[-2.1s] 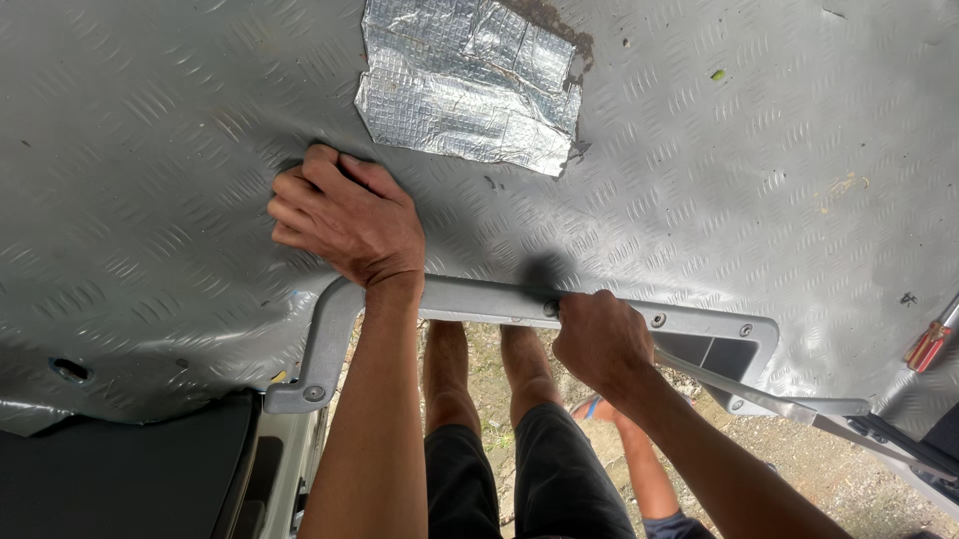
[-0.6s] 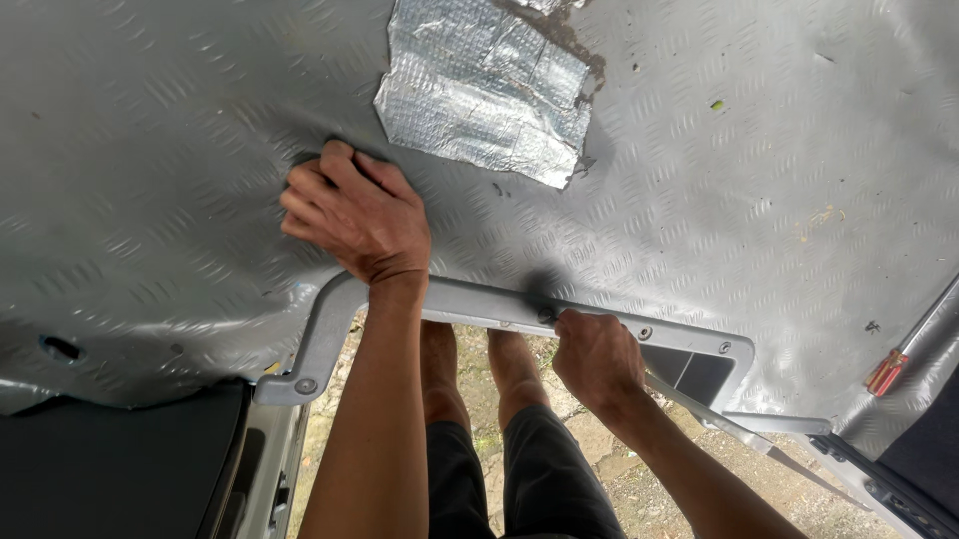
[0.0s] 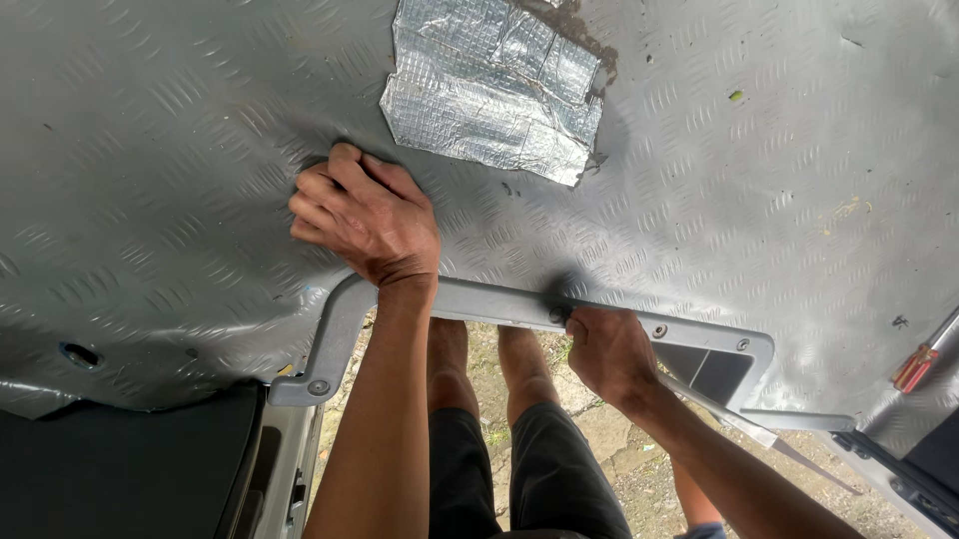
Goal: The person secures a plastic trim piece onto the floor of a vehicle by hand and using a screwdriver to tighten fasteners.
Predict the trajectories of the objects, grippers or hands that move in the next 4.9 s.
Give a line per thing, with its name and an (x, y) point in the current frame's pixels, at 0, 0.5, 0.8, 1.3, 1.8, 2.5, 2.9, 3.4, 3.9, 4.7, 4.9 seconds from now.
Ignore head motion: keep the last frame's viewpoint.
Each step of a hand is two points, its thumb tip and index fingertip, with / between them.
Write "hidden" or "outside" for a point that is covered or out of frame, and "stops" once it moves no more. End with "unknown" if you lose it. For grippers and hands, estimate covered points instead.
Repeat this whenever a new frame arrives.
long thin metal pry tool: (719, 412) (737, 391) (747, 379) (734, 366) (739, 344) (746, 313) (731, 368) (739, 360) (738, 334) (741, 329) (741, 308)
right hand: (580, 319)/(575, 341) (571, 324)/(566, 339) (596, 324)/(578, 322) (571, 308)/(567, 327) (575, 318)/(574, 325) (591, 326)/(581, 310) (571, 317)/(567, 326) (580, 316)/(581, 331) (589, 308)/(576, 321) (579, 315)/(578, 325) (586, 307)/(577, 311)

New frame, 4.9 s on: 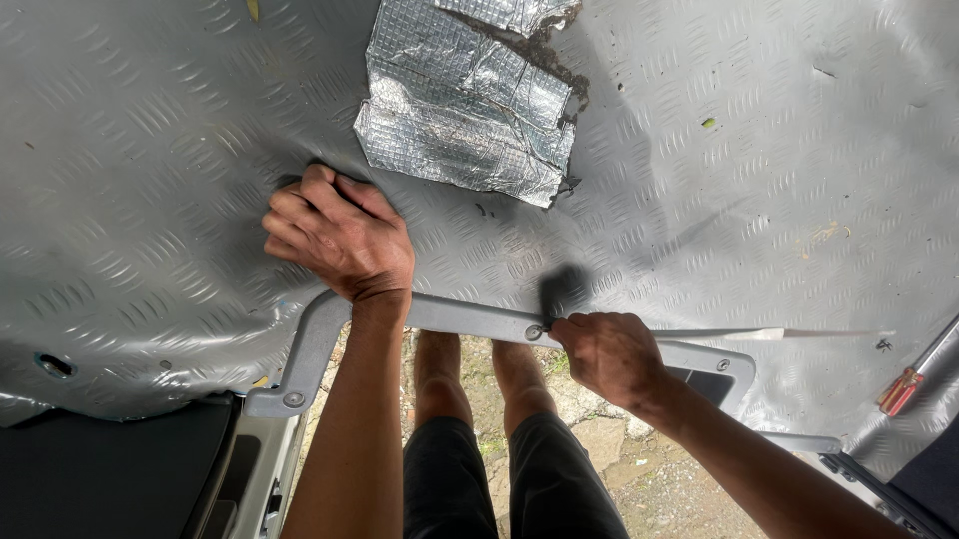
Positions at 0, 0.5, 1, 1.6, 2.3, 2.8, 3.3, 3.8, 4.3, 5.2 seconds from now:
long thin metal pry tool: (716, 334) (700, 288) (702, 253) (677, 244) (705, 286) (812, 358) (765, 381) (708, 460) (696, 430) (756, 476)
left hand: (344, 177)/(323, 171) (341, 179)/(323, 171) (342, 177)/(324, 172) (345, 179)/(324, 170) (341, 177)/(318, 168) (340, 178)/(316, 167) (683, 349)/(650, 307) (692, 454)/(673, 451) (646, 394)/(646, 369) (824, 335)/(833, 327)
right hand: (567, 329)/(558, 333) (559, 330)/(562, 335) (580, 336)/(571, 319) (562, 335)/(553, 314) (539, 329)/(561, 344) (620, 324)/(618, 332) (850, 356)/(847, 365) (676, 464)/(670, 418) (689, 424)/(667, 395) (766, 434)/(754, 424)

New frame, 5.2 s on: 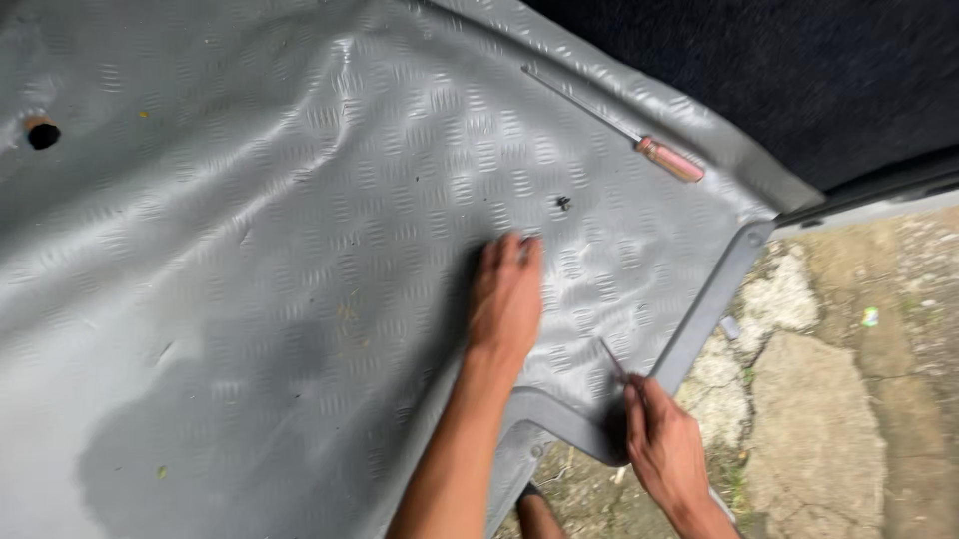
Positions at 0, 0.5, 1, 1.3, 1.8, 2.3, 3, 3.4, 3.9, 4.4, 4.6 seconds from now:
red-handled screwdriver: (626, 133) (626, 133) (626, 133) (626, 133) (626, 133) (626, 133) (626, 133) (626, 133) (615, 187) (129, 527) outside
long thin metal pry tool: (674, 442) (673, 437) (676, 455) (678, 465) (677, 482) (680, 474) (675, 461) (652, 471) (633, 481) (663, 446) (610, 485)
left hand: (530, 266)/(533, 239) (446, 264)/(433, 255) (498, 454)/(494, 431) (487, 456)/(474, 449) (460, 468)/(440, 457) (470, 472)/(452, 460) (435, 340)/(418, 336) (563, 214)/(569, 195) (579, 208)/(609, 174) outside/(159, 508) outside
right hand: (635, 388)/(631, 377) (635, 368)/(637, 358) (628, 375)/(633, 369) (630, 383)/(631, 376) (617, 409)/(621, 398) (619, 402)/(624, 393) (619, 391)/(626, 382) (583, 409)/(591, 394) (565, 416)/(573, 401) (613, 372)/(614, 348) (509, 498)/(489, 481)

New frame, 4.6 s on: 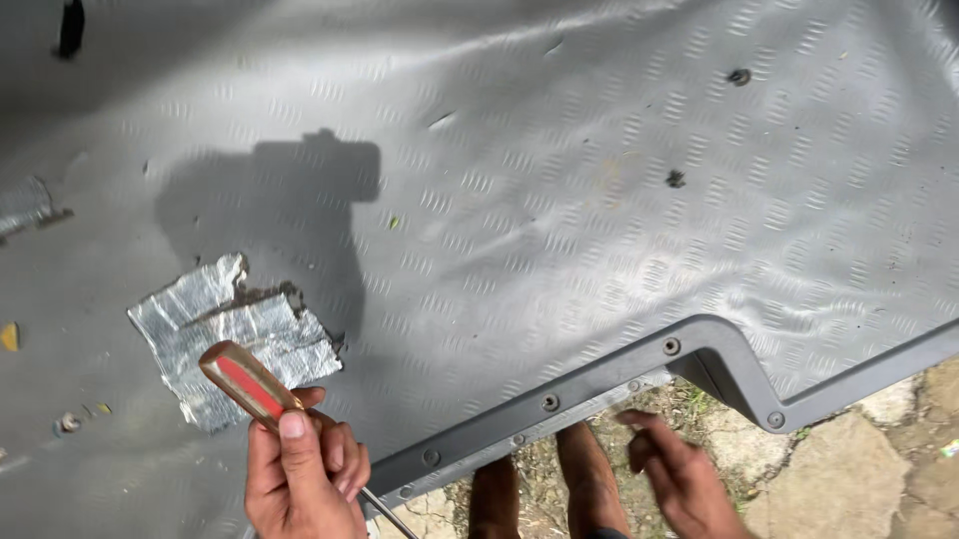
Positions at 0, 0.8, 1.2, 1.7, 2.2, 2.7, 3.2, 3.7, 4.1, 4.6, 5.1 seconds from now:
red-handled screwdriver: (300, 431) outside (176, 533) (228, 516) outside outside outside outside outside outside outside
long thin metal pry tool: (761, 477) (532, 525) (533, 493) (546, 468) (549, 482) (555, 478) (565, 462) (568, 454) (578, 449) (569, 441) (583, 483)
left hand: (296, 408)/(323, 393) (217, 528)/(244, 499) (202, 512)/(240, 498) (236, 488)/(279, 491) outside outside outside outside outside outside outside
right hand: (650, 447)/(630, 424) (456, 477)/(433, 457) (458, 476)/(426, 459) (445, 477)/(425, 466) (446, 476)/(427, 465) (454, 477)/(432, 469) (452, 474)/(435, 463) (459, 476)/(438, 458) (461, 473)/(439, 454) (462, 467)/(441, 452) (458, 465)/(446, 452)

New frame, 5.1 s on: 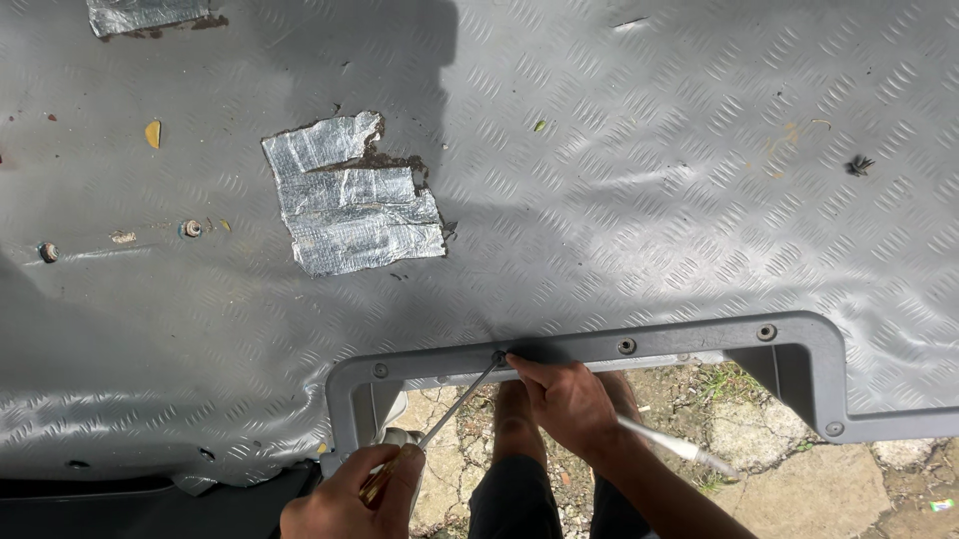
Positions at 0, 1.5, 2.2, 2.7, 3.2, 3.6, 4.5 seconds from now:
red-handled screwdriver: (420, 445) (440, 443) (439, 444) (443, 441) (443, 447) (388, 363) (450, 199)
long thin metal pry tool: (635, 428) (601, 426) (618, 417) (598, 436) (580, 454) (575, 450) (562, 452)
left hand: (416, 451)/(395, 453) (421, 484)/(399, 445) (425, 464)/(411, 463) (428, 461)/(411, 493) (422, 472)/(408, 504) (345, 390)/(343, 409) (488, 351)/(513, 360)
right hand: (521, 369)/(510, 355) (498, 359)/(493, 348) (514, 356)/(511, 352) (519, 360)/(515, 358) (513, 364)/(509, 360) (511, 362)/(509, 356) (495, 352)/(495, 352)

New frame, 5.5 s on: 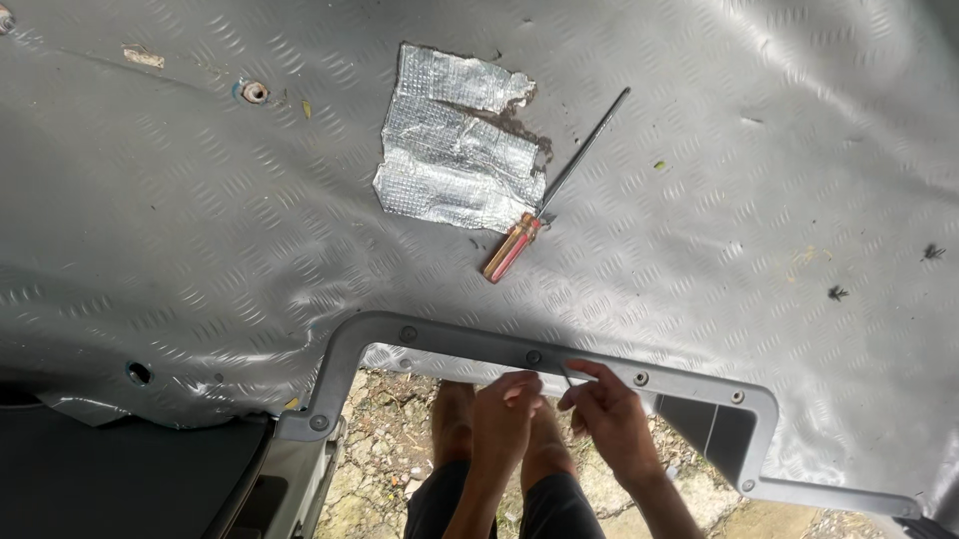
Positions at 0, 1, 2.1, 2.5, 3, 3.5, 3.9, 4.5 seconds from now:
long thin metal pry tool: (574, 392) (631, 461) (578, 411) (578, 406) (703, 492) (698, 498) (568, 395) (566, 401)
left hand: (538, 385)/(541, 382) (614, 444)/(597, 401) (561, 382)/(570, 384) (560, 379)/(568, 381) (560, 375)/(567, 381) stops
right hand: (577, 392)/(568, 370) (628, 466)/(615, 435) (582, 416)/(573, 410) (584, 413)/(574, 408) (597, 397)/(594, 414) (586, 392)/(587, 411) (570, 399)/(562, 412) (567, 404)/(558, 417)

